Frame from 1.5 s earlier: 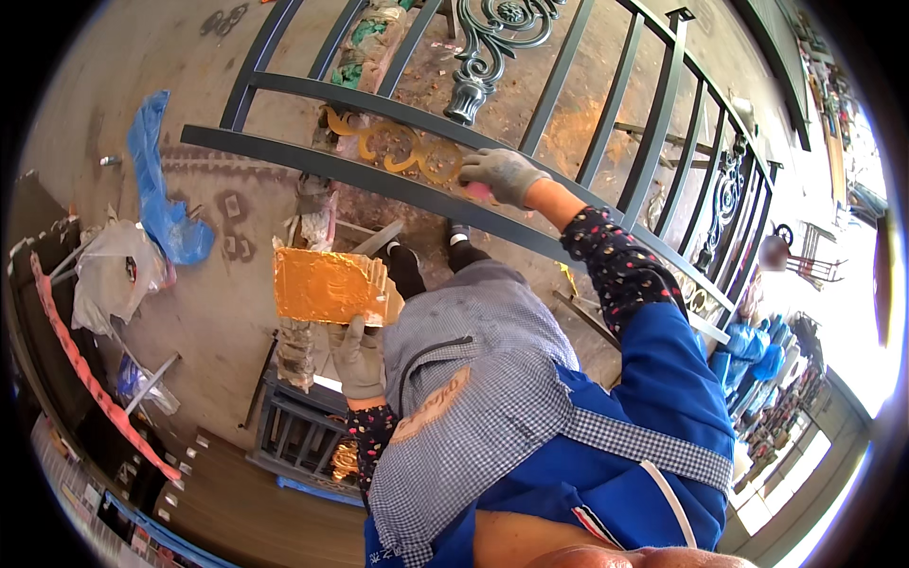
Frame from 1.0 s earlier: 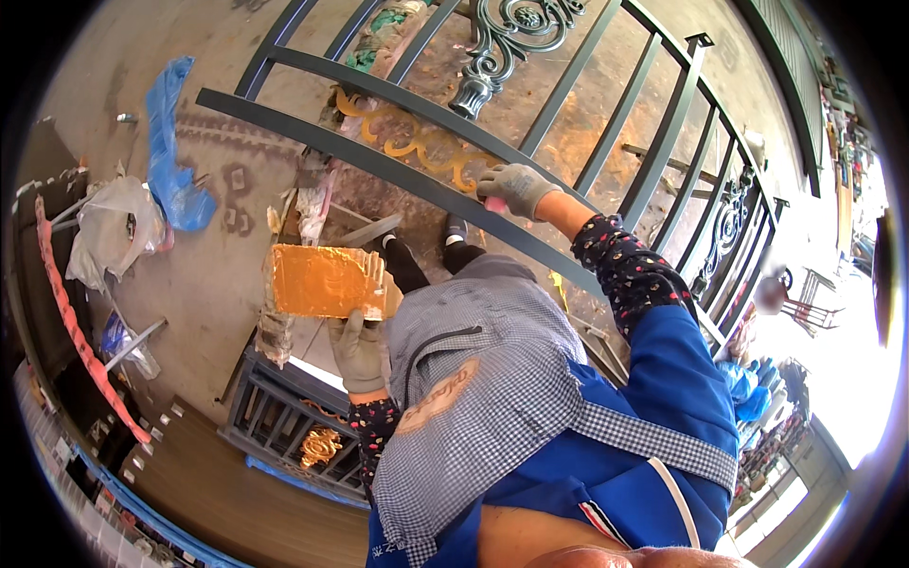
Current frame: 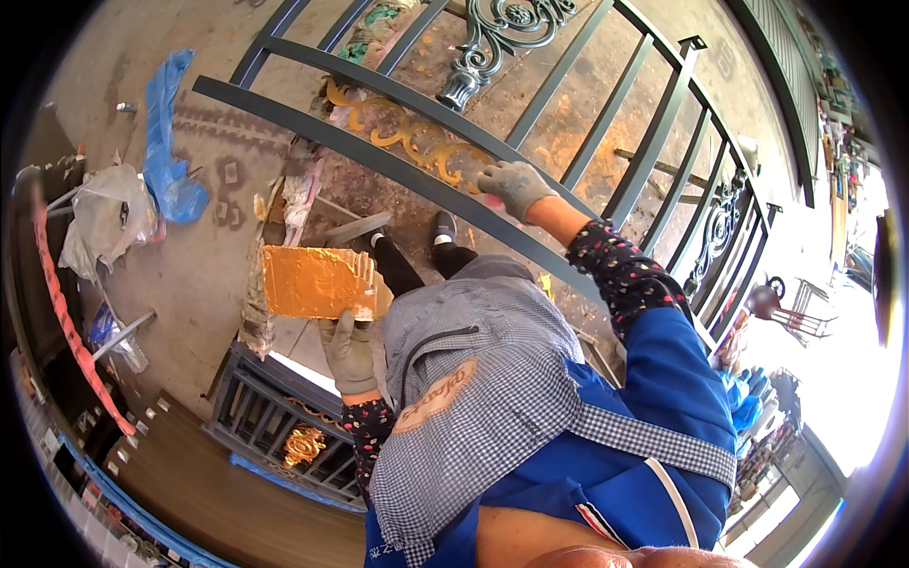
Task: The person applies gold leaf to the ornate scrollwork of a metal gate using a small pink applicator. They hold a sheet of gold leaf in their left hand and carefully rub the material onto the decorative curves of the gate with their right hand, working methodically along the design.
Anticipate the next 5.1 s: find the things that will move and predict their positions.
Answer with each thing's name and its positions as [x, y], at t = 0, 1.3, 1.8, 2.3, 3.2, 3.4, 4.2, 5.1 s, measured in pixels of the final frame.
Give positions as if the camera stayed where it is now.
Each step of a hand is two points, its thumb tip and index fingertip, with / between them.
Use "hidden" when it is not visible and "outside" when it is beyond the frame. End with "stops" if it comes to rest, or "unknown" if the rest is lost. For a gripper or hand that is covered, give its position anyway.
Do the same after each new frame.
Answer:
gold-coated cardboard sheet: [324, 283] [333, 271] [334, 264] [334, 257] [305, 225] [289, 214] [258, 205] [255, 229]
small pink sponge applicator: [493, 200] [510, 197] [525, 210] [546, 210] [332, 233] [294, 230] [302, 181] [371, 107]
left hand: [346, 316]/[334, 289] [351, 309]/[341, 283] [353, 303]/[343, 275] [351, 295]/[342, 269] [333, 268]/[335, 246] [316, 261]/[317, 242] [264, 243]/[279, 231] [262, 255]/[275, 248]
right hand: [504, 197]/[483, 186] [519, 206]/[517, 189] [527, 216]/[530, 198] [536, 212]/[552, 204] [335, 245]/[328, 217] [303, 242]/[292, 216] [288, 196]/[300, 179] [359, 116]/[373, 98]

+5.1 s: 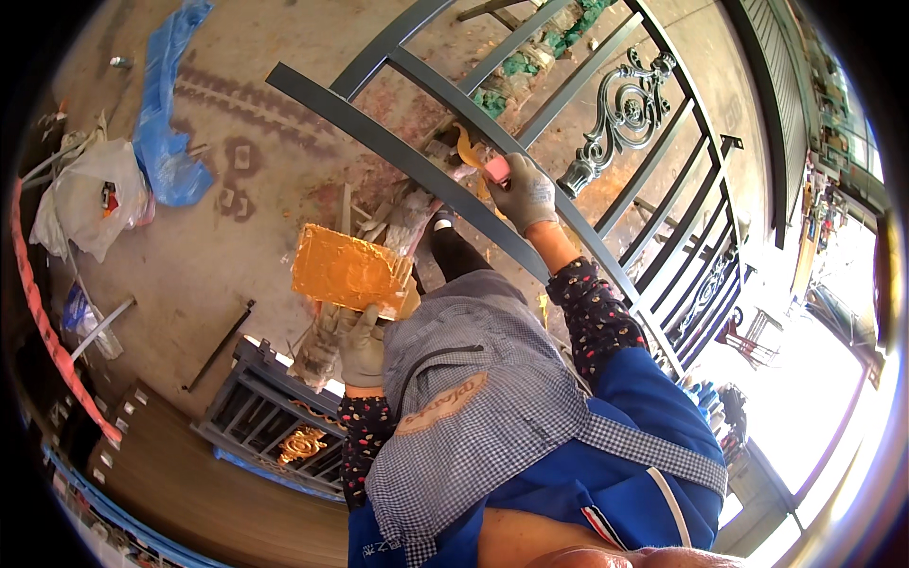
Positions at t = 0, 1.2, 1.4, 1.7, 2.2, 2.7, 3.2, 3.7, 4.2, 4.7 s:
gold-coated cardboard sheet: [354, 273] [328, 249] [326, 252] [321, 250] [321, 252] [326, 251] [328, 254] [328, 256] [332, 260] [340, 267]
small pink sponge applicator: [497, 169] [501, 156] [507, 165] [506, 165] [492, 154] [495, 150] [495, 147] [497, 153] [494, 164] [506, 181]
left hand: [370, 307]/[374, 294] [340, 284]/[340, 261] [338, 285]/[338, 264] [333, 284]/[332, 262] [335, 286]/[335, 264] [338, 284]/[335, 262] [341, 287]/[339, 265] [343, 290]/[339, 266] [346, 296]/[339, 270] [357, 301]/[353, 279]
right hand: [484, 174]/[499, 160] [486, 159]/[507, 164] [489, 164]/[511, 171] [487, 164]/[511, 171] [475, 156]/[500, 160] [475, 153]/[500, 157] [475, 148]/[500, 154] [481, 156]/[506, 160] [487, 172]/[506, 168] [502, 189]/[515, 173]

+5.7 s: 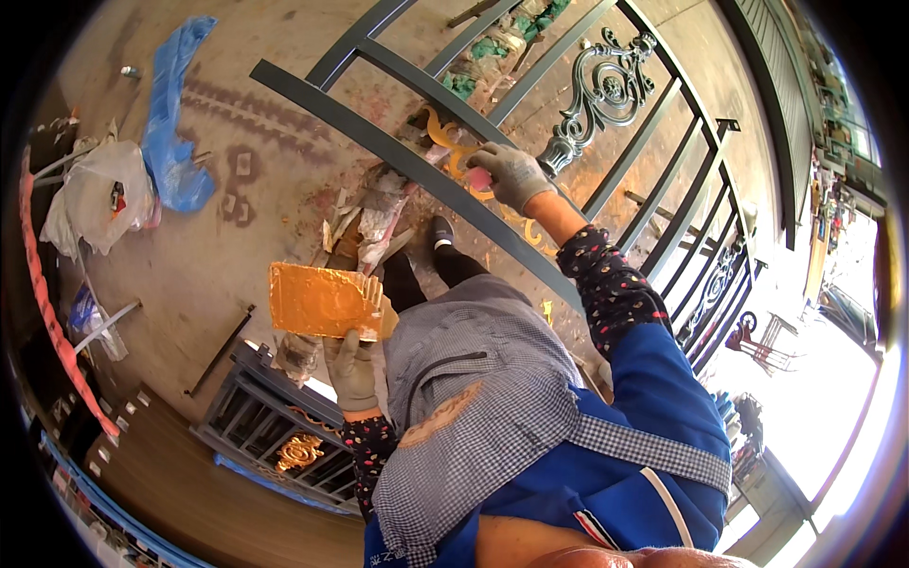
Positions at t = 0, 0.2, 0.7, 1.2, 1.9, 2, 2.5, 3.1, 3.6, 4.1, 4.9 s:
gold-coated cardboard sheet: [330, 301] [334, 306] [340, 301] [337, 270] [350, 229] [349, 224] [340, 220] [329, 228] [329, 228] [328, 230] [333, 246]
small pink sponge applicator: [479, 179] [496, 178] [479, 161] [497, 177] [373, 268] [397, 251] [518, 198] [508, 174] [517, 182] [521, 188] [502, 208]
left hand: [352, 335]/[342, 309] [357, 337]/[346, 312] [363, 334]/[353, 309] [362, 309]/[357, 285] [364, 281]/[361, 262] [360, 273]/[361, 255] [341, 255]/[347, 234] [332, 265]/[333, 240] [332, 267]/[333, 242] [332, 268]/[332, 243] [343, 284]/[343, 260]
right hand: [493, 181]/[475, 168] [497, 185]/[495, 166] [480, 172]/[488, 155] [489, 187]/[500, 169] [384, 279]/[387, 251] [389, 264]/[405, 235] [506, 195]/[524, 199] [497, 174]/[514, 178] [505, 183]/[524, 189] [511, 189]/[526, 193] [512, 209]/[496, 192]

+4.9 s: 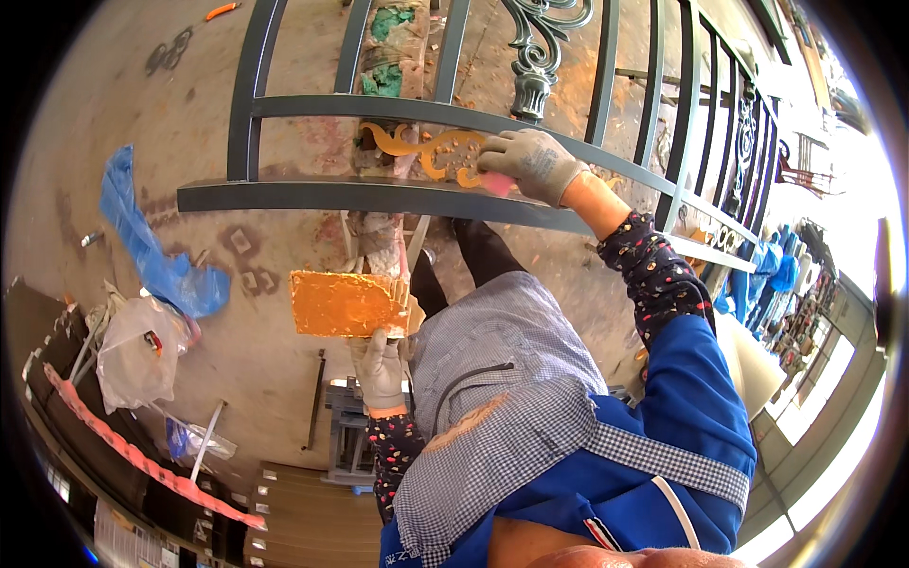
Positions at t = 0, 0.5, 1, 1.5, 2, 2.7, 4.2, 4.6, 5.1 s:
gold-coated cardboard sheet: [352, 304] [373, 314] [380, 312] [379, 310] [382, 311] [381, 304] [353, 299] [359, 296] [363, 299]
small pink sponge applicator: [496, 182] [511, 176] [488, 173] [501, 187] [520, 199] [535, 173] [522, 151] [540, 158] [543, 165]
left hand: [380, 335]/[369, 309] [404, 338]/[387, 312] [414, 335]/[403, 311] [411, 335]/[398, 313] [411, 336]/[401, 312] [413, 335]/[391, 307] [378, 331]/[364, 304] [383, 330]/[371, 303] [390, 336]/[376, 305]
right hand: [507, 176]/[482, 169] [524, 171]/[499, 164] [503, 173]/[487, 156] [507, 185]/[495, 174] [531, 192]/[508, 188] [537, 184]/[541, 164] [512, 156]/[528, 160] [530, 163]/[547, 164] [535, 170]/[550, 171]

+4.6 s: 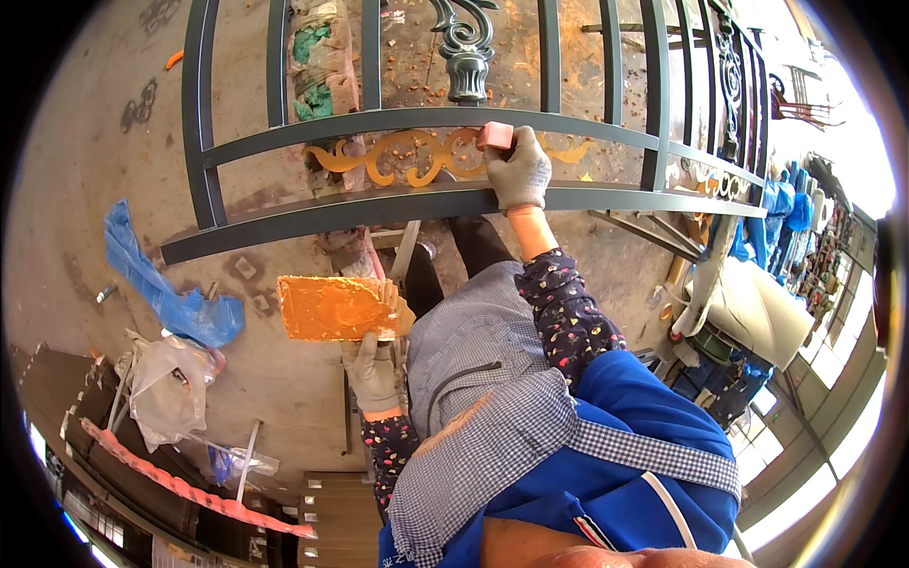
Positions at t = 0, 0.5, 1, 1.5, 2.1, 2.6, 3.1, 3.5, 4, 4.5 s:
gold-coated cardboard sheet: [342, 308] [345, 311] [360, 290] [365, 282] [385, 279] [384, 281] [385, 279] [385, 279] [384, 282] [380, 285]
small pink sponge applicator: [496, 136] [501, 142] [442, 288] [401, 318] [498, 235] [496, 160] [488, 179] [491, 178] [465, 142] [499, 138]
left hand: [369, 337]/[356, 312] [375, 342]/[360, 314] [394, 325]/[384, 298] [407, 325]/[403, 305] [410, 322]/[406, 297] [411, 320]/[399, 292] [411, 318]/[399, 295] [411, 316]/[400, 291] [408, 317]/[401, 297] [406, 319]/[400, 301]
right hand: [487, 144]/[505, 140] [493, 150]/[510, 146] [444, 299]/[436, 273] [418, 319]/[401, 302] [493, 257]/[496, 216] [504, 165]/[497, 148] [492, 179]/[484, 164] [498, 177]/[488, 162] [459, 153]/[476, 142] [490, 146]/[510, 145]

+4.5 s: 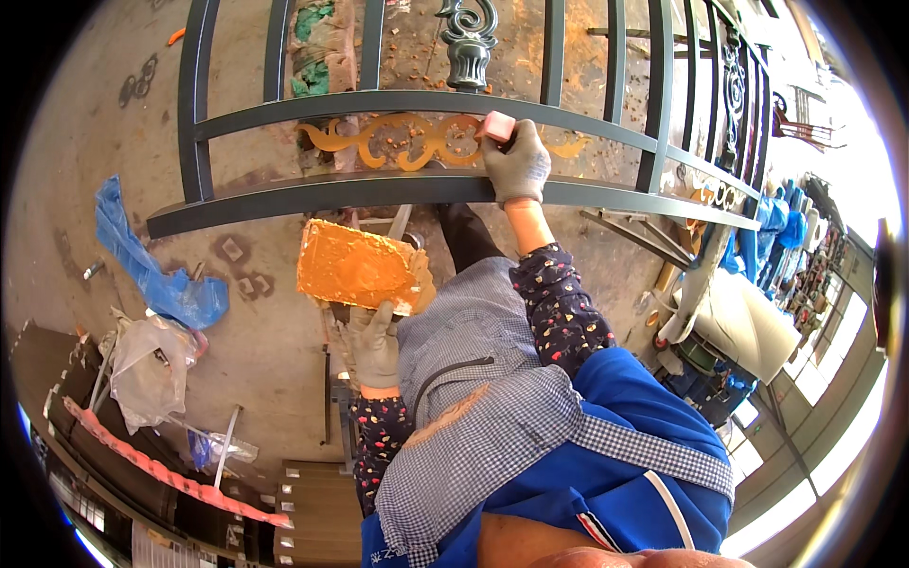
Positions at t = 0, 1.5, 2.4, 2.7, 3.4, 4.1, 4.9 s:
gold-coated cardboard sheet: [364, 268] [389, 297] [429, 329] [424, 321] [371, 283] [346, 273] [346, 266]
small pink sponge applicator: [496, 126] [498, 161] [530, 167] [515, 152] [493, 146] [507, 138] [534, 142]
left hand: [388, 304]/[383, 286] [422, 322]/[411, 300] [463, 346]/[438, 328] [459, 340]/[436, 320] [405, 315]/[387, 290] [371, 309]/[358, 281] [369, 310]/[356, 278]
right hand: [486, 134]/[507, 134] [509, 153]/[485, 150] [535, 154]/[516, 156] [523, 159]/[519, 139] [496, 155]/[502, 134] [497, 145]/[517, 134] [522, 144]/[543, 141]

